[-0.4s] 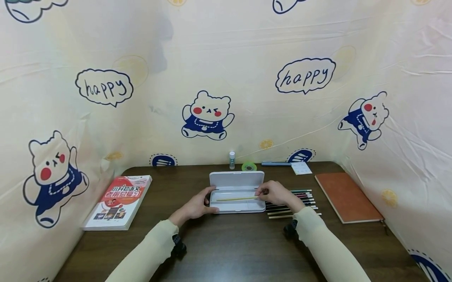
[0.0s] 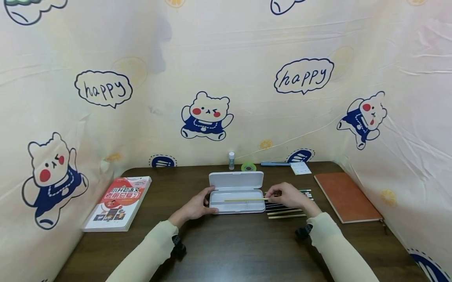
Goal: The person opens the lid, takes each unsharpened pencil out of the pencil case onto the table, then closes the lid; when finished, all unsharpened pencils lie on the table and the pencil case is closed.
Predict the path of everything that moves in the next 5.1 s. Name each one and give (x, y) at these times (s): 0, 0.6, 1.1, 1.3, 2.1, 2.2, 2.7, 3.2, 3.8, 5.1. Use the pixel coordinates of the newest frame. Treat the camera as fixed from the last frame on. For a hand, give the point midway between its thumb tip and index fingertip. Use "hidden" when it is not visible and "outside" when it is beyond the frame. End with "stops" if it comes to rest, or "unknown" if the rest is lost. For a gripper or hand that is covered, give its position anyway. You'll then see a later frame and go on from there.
yellow unsharpened pencil: (246, 200) (271, 208) (288, 216) (292, 219) stops
right hand: (261, 200) (286, 206) (303, 215) (306, 217) (304, 217) (304, 217) (295, 202) (273, 190) (256, 180) (255, 195)

